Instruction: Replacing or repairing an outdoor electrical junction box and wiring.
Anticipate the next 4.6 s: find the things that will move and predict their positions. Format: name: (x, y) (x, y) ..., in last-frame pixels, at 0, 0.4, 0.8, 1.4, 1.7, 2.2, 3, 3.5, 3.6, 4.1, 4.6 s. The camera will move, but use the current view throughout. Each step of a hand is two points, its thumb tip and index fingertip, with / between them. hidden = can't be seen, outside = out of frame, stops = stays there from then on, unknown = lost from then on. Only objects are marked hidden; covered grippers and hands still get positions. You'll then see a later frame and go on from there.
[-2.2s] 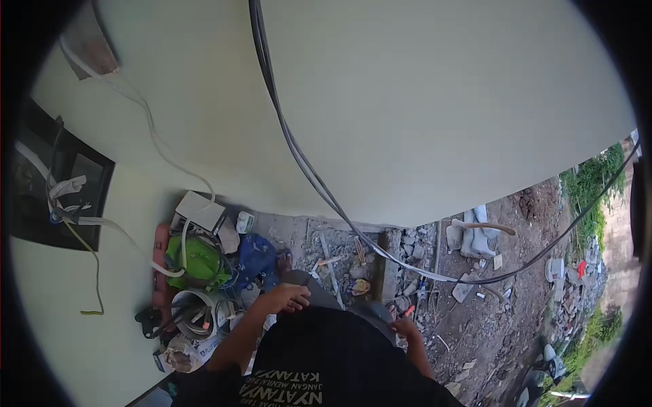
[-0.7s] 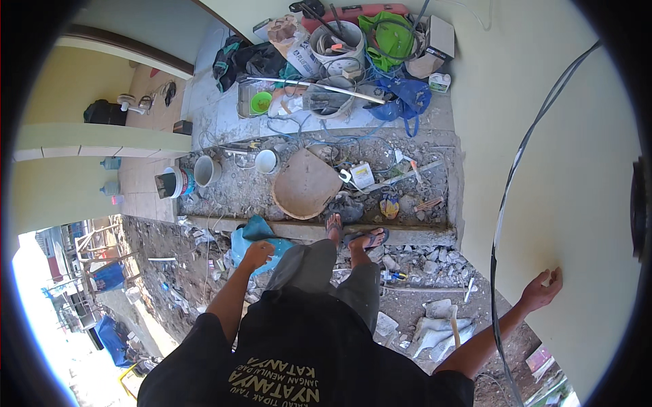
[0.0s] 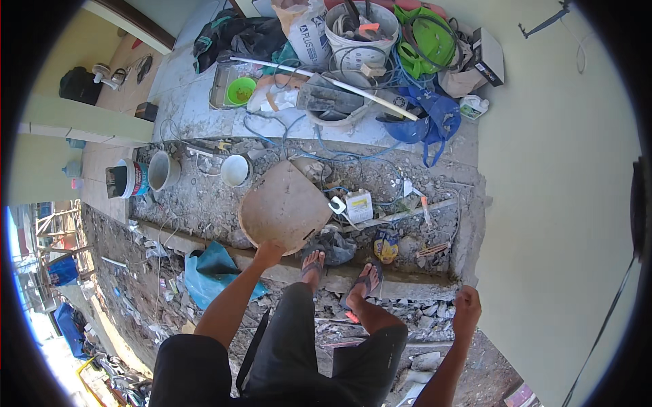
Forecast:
white junction box with yellow label: (359, 207) (359, 207) (359, 207) (331, 231) (326, 231) (327, 208) (365, 229) (373, 229) (371, 233) (358, 260) (379, 243)
blue cable: (285, 137) (285, 137) (285, 137) (285, 137) (285, 137) (285, 137) (338, 159) (326, 190) (325, 189) (327, 217) (325, 193)
dark cable with white socket: (334, 193) (334, 193) (327, 200) (295, 278) (291, 261) (281, 261) (397, 249) (382, 253) (380, 259) (368, 276) (387, 275)
left hand: (282, 250)/(282, 250) (325, 192)/(318, 193) (332, 178)/(336, 184) (317, 213)/(309, 227) (282, 231)/(279, 245) (258, 223)/(263, 235) (318, 167)/(313, 166) (317, 193)/(310, 195) (313, 192)/(306, 196) (333, 233)/(332, 226) (354, 228)/(352, 226)
right hand: (458, 299)/(462, 291) (388, 296)/(396, 281) (387, 293)/(401, 276) (380, 230)/(378, 213) (314, 215)/(311, 201) (317, 214)/(328, 207) (376, 296)/(401, 285) (363, 297)/(389, 282) (357, 299)/(380, 286) (351, 307)/(362, 301) (375, 301)/(382, 297)

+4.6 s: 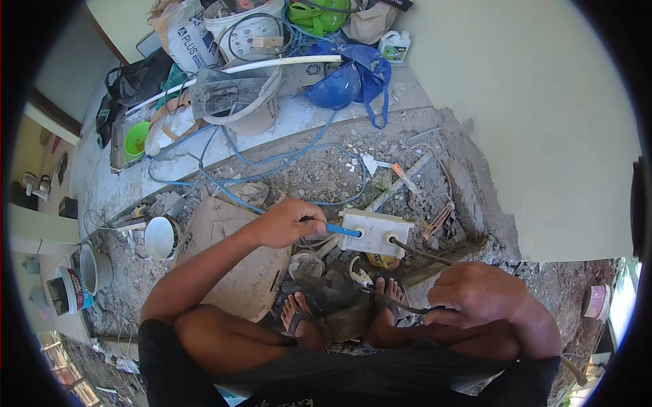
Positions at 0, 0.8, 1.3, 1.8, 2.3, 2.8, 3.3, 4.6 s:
white junction box with yellow label: (375, 233) (378, 236) (387, 249) (388, 245) (376, 251) (374, 247) (377, 251) (368, 226)
blue cable: (265, 213) (236, 212) (254, 220) (266, 211) (258, 223) (260, 231) (262, 207) (272, 210)
dark cable with white socket: (433, 259) (426, 255) (428, 289) (431, 301) (413, 300) (408, 296) (400, 284) hidden
left hand: (325, 229)/(321, 229) (235, 210)/(228, 216) (249, 223)/(245, 222) (265, 217)/(258, 214) (263, 220)/(248, 225) (264, 229)/(254, 230) (251, 202)/(250, 187) (262, 176)/(252, 174)
right hand: (434, 322)/(442, 307) (440, 310)/(457, 292) (432, 311)/(448, 293) (432, 315)/(449, 296) (418, 314)/(431, 294) (412, 312)/(423, 292) (399, 299)/(409, 282) (403, 238)/(397, 232)

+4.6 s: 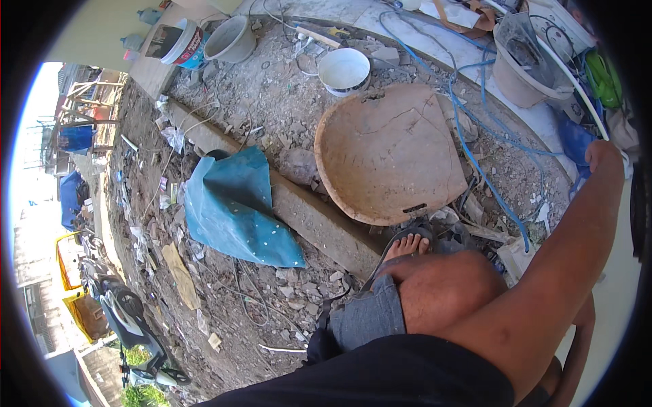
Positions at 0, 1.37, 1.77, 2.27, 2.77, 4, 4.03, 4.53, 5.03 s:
white junction box with yellow label: (517, 256) (513, 251) (531, 265) (529, 268) (527, 274) (527, 271) (528, 271) (516, 253) (501, 218)
blue cable: (474, 163) (459, 139) (460, 132) (461, 133) (463, 132) (465, 135) (468, 138) (484, 144) (502, 202)
dark cable with white socket: hidden hidden (530, 290) (520, 304) (517, 309) (520, 307) (520, 308) (508, 301) (518, 280)
left hand: (512, 140)/(498, 125) (509, 79)/(495, 76) (507, 78)/(493, 74) (506, 78)/(491, 74) (507, 79)/(494, 75) (515, 116)/(506, 107) (516, 129)/(510, 119) (500, 213)/(490, 208) (503, 195)/(495, 194)

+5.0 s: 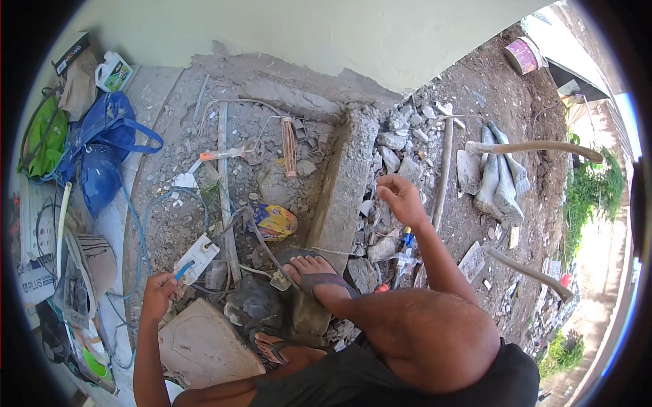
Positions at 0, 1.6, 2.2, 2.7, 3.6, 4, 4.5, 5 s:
white junction box with yellow label: (197, 258) (185, 278) (184, 290) (184, 287) (184, 291) (184, 291) (184, 295) (181, 306)
blue cable: (181, 272) (187, 299) (172, 329) (170, 329) (169, 333) (167, 335) (166, 337) (158, 333)
blue and yellow handled snips: (406, 242) (348, 237) (237, 303) (241, 291) (221, 293) (225, 294) (226, 296) (223, 306)
left hand: (174, 280)/(179, 287) (188, 305)/(189, 304) (194, 292)/(198, 292) (197, 295)/(200, 294) (203, 299)/(205, 299) (203, 301)/(206, 302) (205, 303)/(207, 304) (199, 310)/(205, 310)
right hand: (380, 189)/(380, 184) (369, 253)/(355, 245) (241, 307)/(237, 305) (242, 304)/(248, 287) (235, 309)/(225, 304) (229, 307)/(229, 304) (229, 312)/(232, 308) (227, 317)/(238, 318)

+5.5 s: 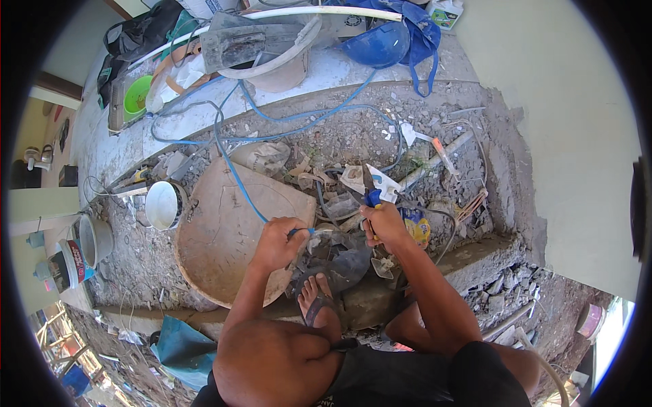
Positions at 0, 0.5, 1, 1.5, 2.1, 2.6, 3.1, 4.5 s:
white junction box with yellow label: (381, 185) (381, 185) (381, 185) (367, 193) (224, 297) (141, 385) (191, 318) (218, 364)
dark cable with white socket: (451, 222) (451, 222) (451, 222) (434, 235) (388, 265) (175, 303) (259, 240) (207, 300)
blue and yellow handled snips: (373, 197) (470, 286) hidden hidden hidden hidden hidden hidden
left hand: (308, 235)/(304, 233) (292, 220)/(294, 215) (283, 239)/(281, 233) (243, 283)/(244, 264) (280, 284)/(252, 217) outside/(150, 382) (197, 343)/(203, 320) (236, 361)/(235, 358)
right hand: (363, 213)/(363, 222) (476, 304)/(465, 301) (479, 289)/(478, 287) (377, 208)/(384, 184) (304, 223)/(285, 170) (207, 325)/(208, 307) (321, 229)/(366, 248) (198, 319)/(202, 326)

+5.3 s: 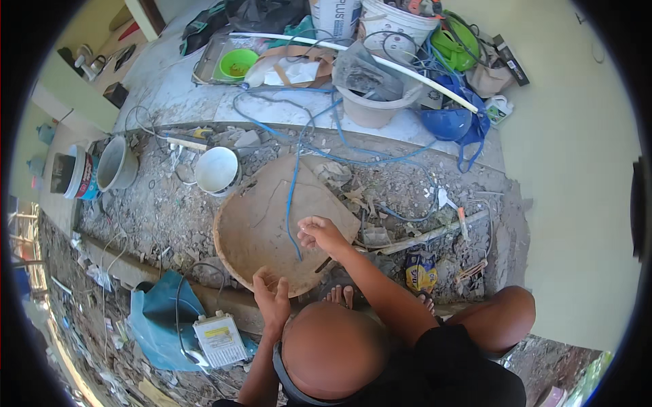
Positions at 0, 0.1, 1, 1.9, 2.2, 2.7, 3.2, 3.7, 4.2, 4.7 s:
dusty blue-grey cable: (420, 178) (420, 178) (422, 219) (382, 192) (368, 200) (443, 240) (391, 241) (336, 204) (329, 200) (335, 168)
left hand: (282, 281)/(267, 270) (300, 258)/(289, 246) (334, 271)/(331, 264) (358, 213)/(353, 196) (355, 202)/(346, 204) (414, 295)/(408, 290) (369, 184)/(373, 193) (339, 197)/(344, 204) (332, 208)/(330, 210) (338, 116)/(327, 95)
right hand: (305, 227)/(301, 227) (359, 219)/(356, 219) (395, 229)/(399, 219) (363, 216)/(364, 215) (395, 205)/(396, 204) (446, 189)/(435, 188) (438, 282)/(435, 272) (424, 186)/(429, 185) (421, 130)/(428, 140) (403, 108)/(398, 113)

